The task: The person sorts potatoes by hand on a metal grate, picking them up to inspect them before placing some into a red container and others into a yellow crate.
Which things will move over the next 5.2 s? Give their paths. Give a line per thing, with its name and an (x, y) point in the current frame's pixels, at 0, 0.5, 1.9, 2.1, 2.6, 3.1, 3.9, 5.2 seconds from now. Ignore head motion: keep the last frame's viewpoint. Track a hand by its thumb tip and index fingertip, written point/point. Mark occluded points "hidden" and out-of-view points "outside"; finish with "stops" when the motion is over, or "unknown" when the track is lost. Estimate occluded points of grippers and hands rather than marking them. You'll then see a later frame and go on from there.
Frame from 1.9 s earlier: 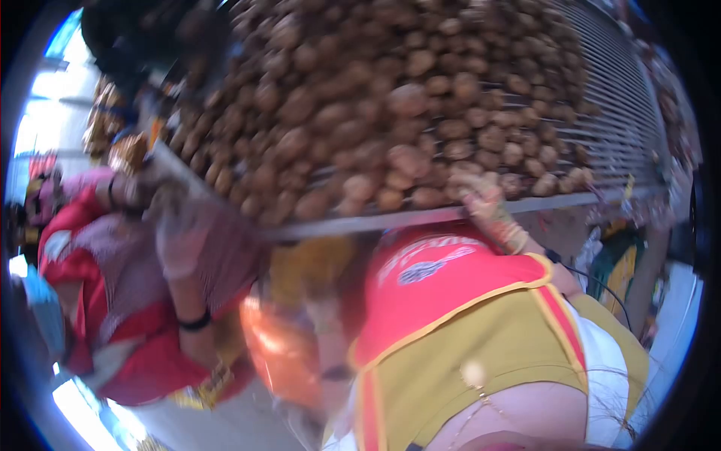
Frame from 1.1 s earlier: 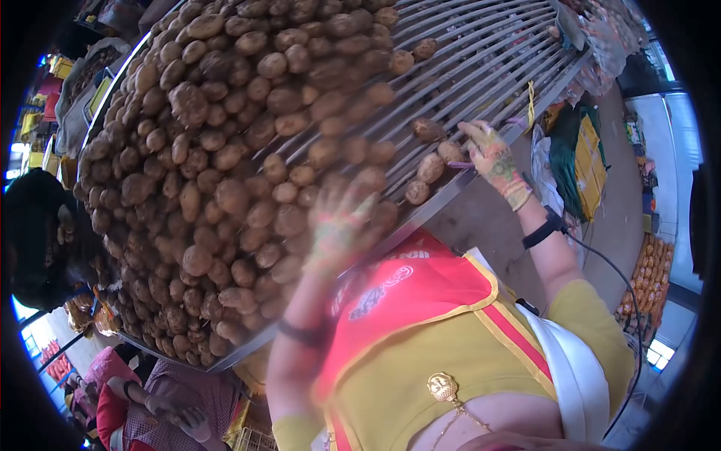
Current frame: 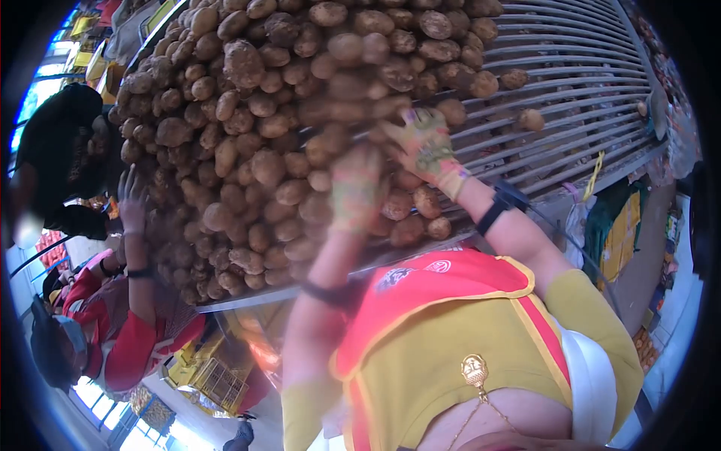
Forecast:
handful of small brown potatoes: hidden hidden (442, 158) (433, 167) (404, 200) (415, 207) (260, 322) hidden
left hand: (386, 174)/(380, 153) (348, 186)/(329, 172) (389, 158)/(368, 144) (393, 159)/(380, 135) (383, 177)/(376, 136) (385, 164)/(380, 145) (248, 324)/(256, 307) (298, 216)/(267, 185)
right hand: (393, 143)/(385, 120) (393, 161)/(381, 147) (451, 166)/(433, 150) (430, 189)/(423, 159) (420, 228)/(406, 200) (427, 221)/(418, 200) (242, 310)/(251, 316) (456, 218)/(454, 200)

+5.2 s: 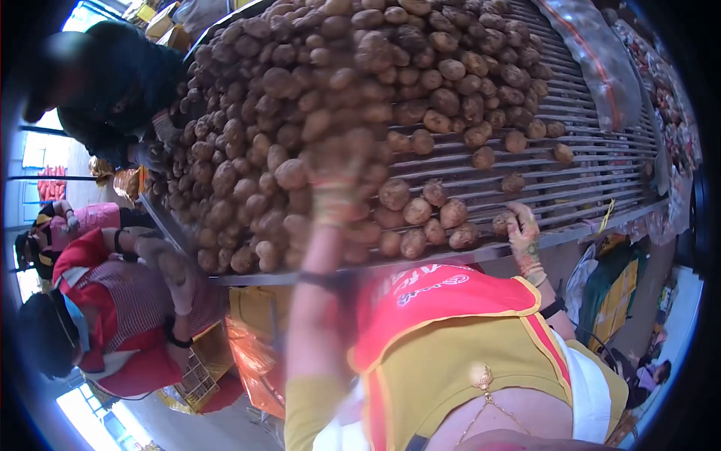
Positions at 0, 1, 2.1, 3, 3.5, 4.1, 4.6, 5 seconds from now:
handful of small brown potatoes: hidden (480, 152) (449, 188) (441, 196) (445, 193) (398, 182) (317, 278) hidden
left hand: (373, 190)/(357, 153) (352, 152)/(323, 135) (360, 172)/(353, 152) (359, 150)/(359, 148) (388, 138)/(371, 138) (330, 169)/(381, 156) (280, 279)/(303, 250) (306, 367)/(299, 368)
right hand: (508, 218)/(506, 205) (457, 166)/(453, 157) (447, 194)/(445, 173) (438, 201)/(434, 183) (444, 194)/(440, 184) (453, 155)/(422, 148) (381, 204)/(364, 196) (369, 225)/(359, 221)

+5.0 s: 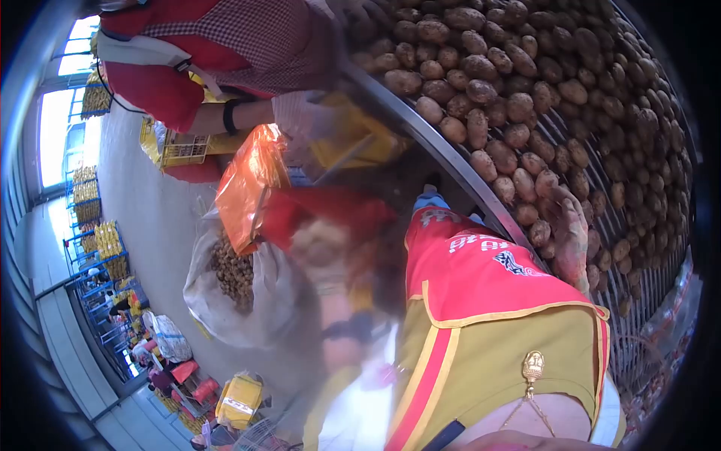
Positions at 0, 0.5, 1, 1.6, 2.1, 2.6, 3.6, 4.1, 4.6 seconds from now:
handful of smooth tan potatoes: hidden hidden hidden hidden hidden hidden (612, 228) (614, 183) (581, 208)
left hand: (345, 229)/(336, 224) (526, 188)/(534, 174) (650, 231)/(666, 223) (589, 184)/(592, 178) (606, 213)/(612, 206) (617, 185)/(624, 177) (626, 199)/(633, 193) (614, 159)/(615, 184) (594, 174)/(594, 196)
right hand: (570, 202)/(560, 188) (601, 252)/(599, 241) (637, 234)/(645, 232) (619, 212)/(625, 209) (637, 211)/(636, 204) (616, 198)/(622, 191) (607, 237)/(613, 219) (614, 215)/(629, 189) (604, 182)/(604, 160)

